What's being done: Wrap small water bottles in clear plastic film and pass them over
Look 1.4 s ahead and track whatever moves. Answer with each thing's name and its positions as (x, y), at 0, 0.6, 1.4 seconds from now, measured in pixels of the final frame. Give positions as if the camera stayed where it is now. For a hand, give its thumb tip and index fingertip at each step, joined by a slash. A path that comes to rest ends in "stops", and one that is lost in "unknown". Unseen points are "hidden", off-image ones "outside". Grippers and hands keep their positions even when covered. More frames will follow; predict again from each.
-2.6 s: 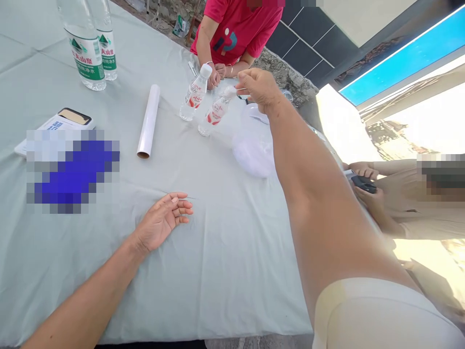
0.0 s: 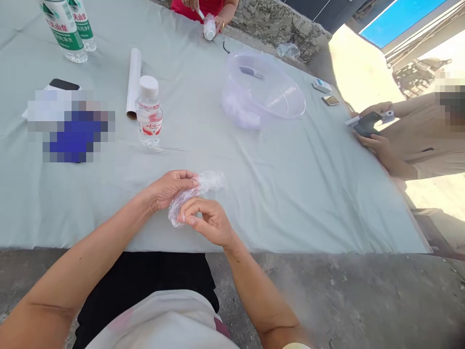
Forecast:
crumpled piece of clear plastic film: (193, 193) (185, 207) (190, 215)
left hand: (201, 179)/(196, 178) (175, 188)/(169, 186) (167, 187)/(166, 191)
right hand: (185, 222)/(184, 226) (205, 182)/(202, 191) (176, 201)/(172, 184)

